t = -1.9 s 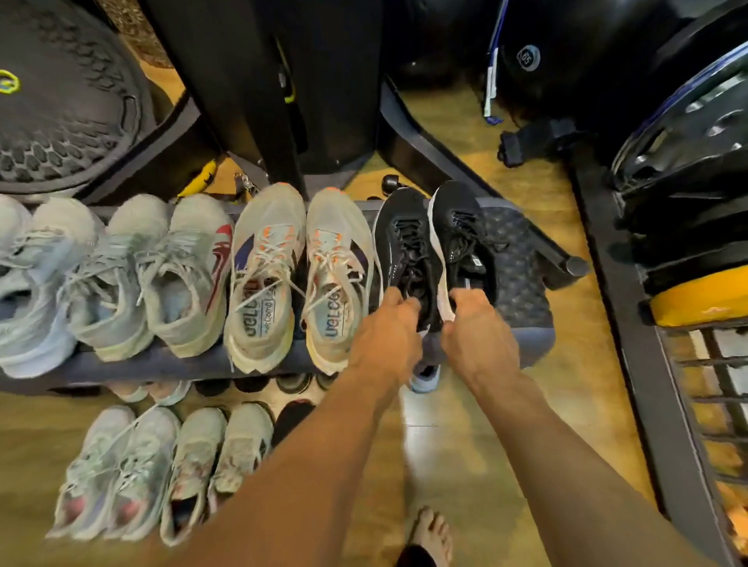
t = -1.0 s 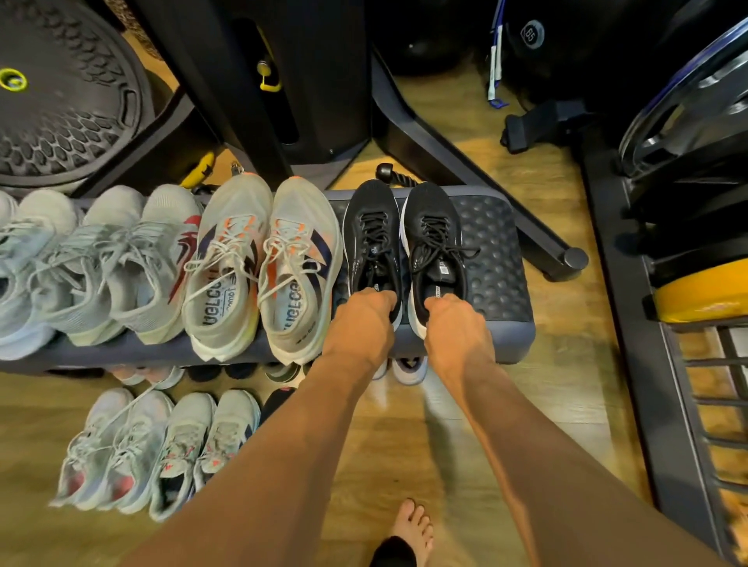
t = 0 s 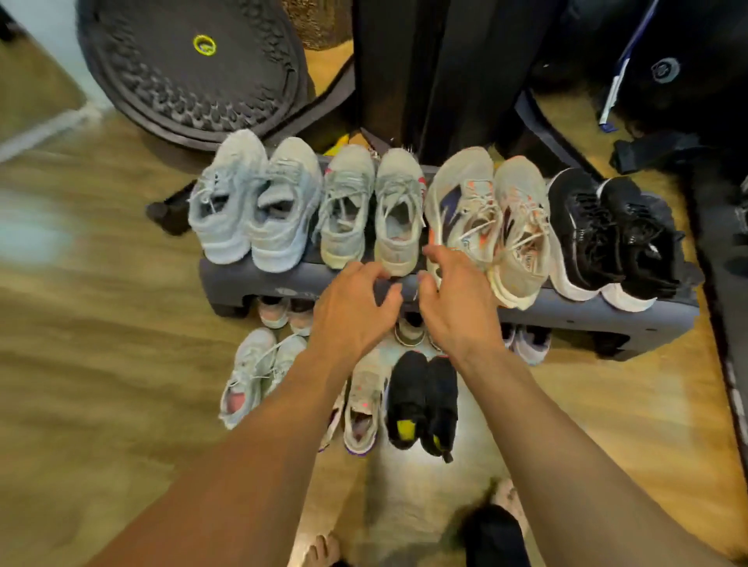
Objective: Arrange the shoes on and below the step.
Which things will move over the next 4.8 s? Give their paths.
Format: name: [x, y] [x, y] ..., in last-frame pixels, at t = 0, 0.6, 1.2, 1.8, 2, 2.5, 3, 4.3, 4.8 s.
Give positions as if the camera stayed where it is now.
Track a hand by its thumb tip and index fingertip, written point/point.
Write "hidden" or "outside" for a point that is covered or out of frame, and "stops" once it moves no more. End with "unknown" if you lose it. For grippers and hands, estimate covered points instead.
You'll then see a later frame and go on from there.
gray sneaker with orange heel: [273, 311] [273, 311] [268, 289] [269, 281] [270, 276] [272, 268] [269, 269] [268, 280] [268, 280]
gray sneaker with orange heel: [303, 316] [303, 316] [297, 293] [299, 285] [301, 278] [301, 269] [297, 273] [301, 281] [301, 281]
black shoe with lime-green collar: [338, 298] [338, 298] [338, 298] [338, 298] [338, 298] [338, 298] [338, 298] [337, 278] [338, 275]
black shoe with lime-green collar: [378, 323] [378, 323] [378, 323] [378, 323] [378, 323] [378, 323] [378, 323] [370, 282] [368, 287]
left hand: [399, 283]/[391, 276] [273, 321]/[273, 319] [276, 311]/[275, 305] [268, 303]/[268, 303] [265, 302]/[263, 295] [265, 292]/[263, 283] [276, 294]/[274, 286] [343, 299]/[337, 283] [337, 293]/[333, 280]
right hand: [426, 267]/[425, 241] [281, 323]/[284, 319] [282, 314]/[293, 305] [287, 304]/[292, 300] [293, 297]/[297, 292] [289, 285]/[292, 281] [288, 298]/[293, 292] [369, 299]/[374, 291] [367, 307]/[369, 291]

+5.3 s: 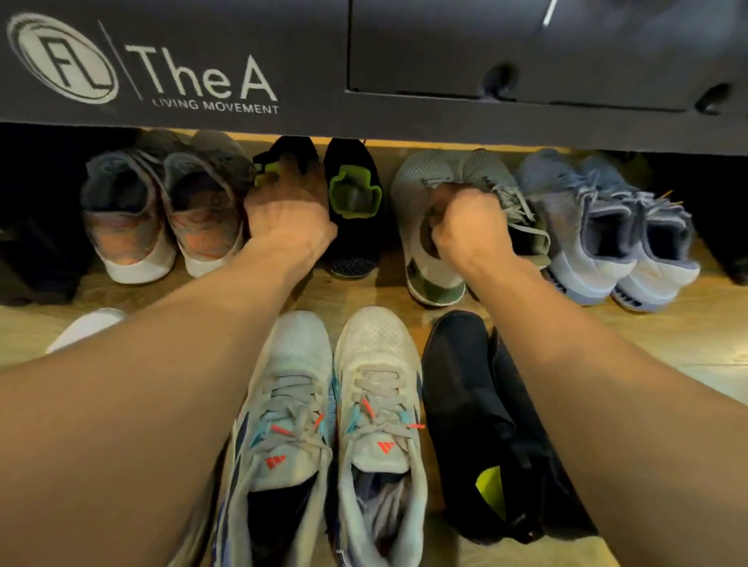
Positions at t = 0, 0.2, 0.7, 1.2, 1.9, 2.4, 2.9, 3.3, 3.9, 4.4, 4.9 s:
black shoe with lime-green collar: [284, 173] [299, 219] stops
gray knit sneaker with green heel: [425, 228] [425, 228] [431, 214] [424, 203] [429, 211] stops
gray knit sneaker with green heel: [505, 208] [495, 210] [489, 209] [482, 207] [489, 215] stops
light blue sneaker: [577, 224] [577, 224] [577, 224] [577, 224] [570, 227] [565, 221] [565, 219] [566, 218] [570, 217] [563, 218] [563, 218]
light blue sneaker: [645, 234] [645, 234] [645, 234] [645, 234] [626, 232] [621, 224] [622, 217] [623, 214] [636, 220] [639, 235] [639, 235]
left hand: [321, 213]/[309, 166] [419, 210]/[394, 203] [467, 262]/[458, 246] [452, 247]/[439, 240] [627, 226]/[605, 211] [633, 265]/[604, 260] [627, 265]/[607, 255] [628, 258]/[603, 253] [614, 264]/[602, 249] [635, 234]/[617, 223] [389, 244]/[402, 214]
right hand: [440, 223]/[447, 215] [478, 243]/[488, 232] [497, 247]/[493, 238] [488, 242]/[486, 229] [627, 227]/[623, 224] [646, 261]/[650, 245] [658, 247]/[657, 234] [645, 243]/[650, 233] [659, 251]/[656, 234] [644, 196]/[664, 186] [382, 200]/[380, 204]

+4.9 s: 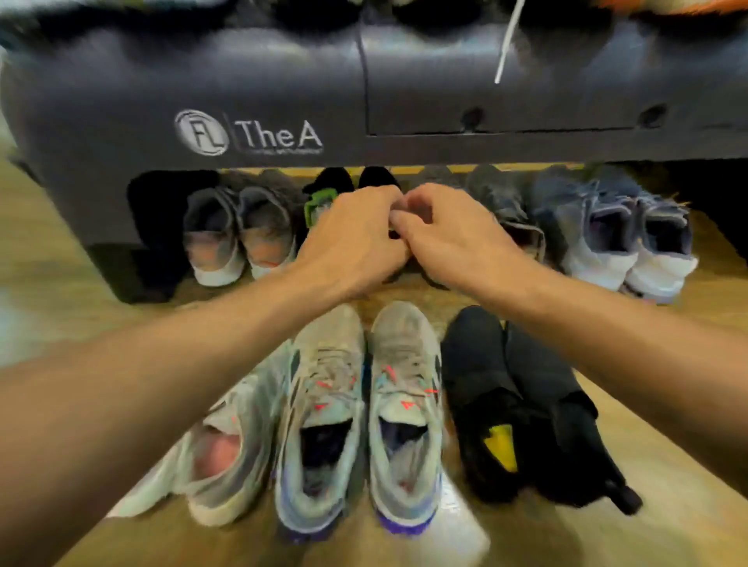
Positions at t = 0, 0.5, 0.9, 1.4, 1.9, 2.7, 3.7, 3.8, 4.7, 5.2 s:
white sneaker with pink insole: [150, 489] [150, 489] [115, 411] [133, 388] [122, 382] [140, 378] stops
white sneaker with pink insole: [237, 444] [237, 444] [236, 391] [237, 389] [227, 363] stops
white Adidas sneaker with blue sole: [319, 419] [319, 419] [319, 419] [319, 419] [319, 419] [319, 419] [296, 376] [300, 372] [306, 361] [306, 361]
white Adidas sneaker with blue sole: [406, 415] [406, 415] [406, 415] [406, 415] [406, 415] [406, 415] [370, 378] [373, 371] [383, 358] [383, 358]
black slip-on shoe with yellow insole: [563, 415] [563, 415] [563, 415] [563, 415] [563, 415] [563, 415] [563, 415] [563, 415] [563, 415] [541, 395]
left hand: [398, 238]/[408, 217] [131, 366]/[142, 340] [142, 456]/[121, 440] [144, 433]/[143, 417] [134, 421]/[134, 406] [231, 378]/[231, 357] [271, 371]/[296, 310] [275, 365]/[302, 308] [454, 364]/[448, 328] [464, 406]/[487, 388]
right hand: [391, 206]/[392, 211] [105, 352]/[136, 325] [123, 466]/[137, 426] [146, 470]/[138, 438] [170, 428]/[157, 400] [227, 388]/[227, 358] [401, 365]/[382, 326] [404, 358]/[385, 319] [468, 355]/[469, 319] [577, 429]/[566, 380]

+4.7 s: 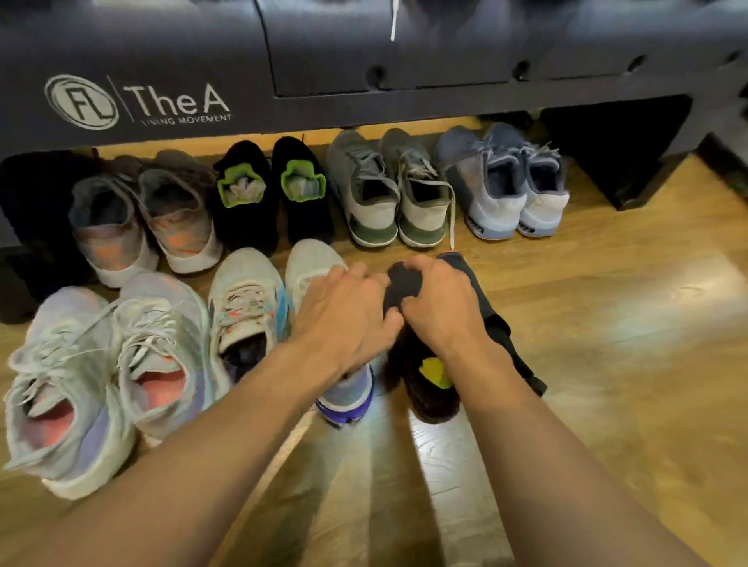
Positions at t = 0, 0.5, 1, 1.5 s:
black slip-on shoe with yellow insole: [421, 348] [423, 339] [407, 341] [405, 330]
black slip-on shoe with yellow insole: [489, 321] [466, 325] [458, 325] [454, 314]
left hand: [395, 307]/[385, 279] [409, 347]/[427, 328] [392, 325]/[403, 307] [388, 332]/[406, 300]
right hand: [406, 299]/[402, 268] [501, 344]/[488, 308] [522, 348]/[504, 311] [512, 324]/[495, 298]

